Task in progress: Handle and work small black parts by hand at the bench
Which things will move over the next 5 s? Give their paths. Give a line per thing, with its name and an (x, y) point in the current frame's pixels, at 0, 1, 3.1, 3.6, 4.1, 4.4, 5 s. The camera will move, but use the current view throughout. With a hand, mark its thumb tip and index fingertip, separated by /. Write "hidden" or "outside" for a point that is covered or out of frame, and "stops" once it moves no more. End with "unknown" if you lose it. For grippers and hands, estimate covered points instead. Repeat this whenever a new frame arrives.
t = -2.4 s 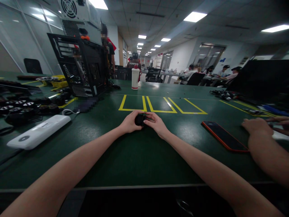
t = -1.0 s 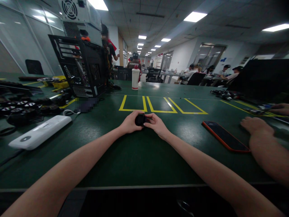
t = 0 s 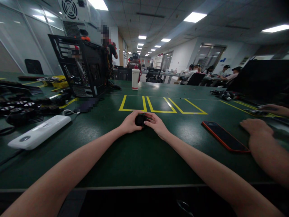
right hand: (145, 123)/(146, 116) (145, 127)/(146, 117) (164, 140)/(162, 134) (144, 118)/(141, 114) (147, 121)/(146, 117) stops

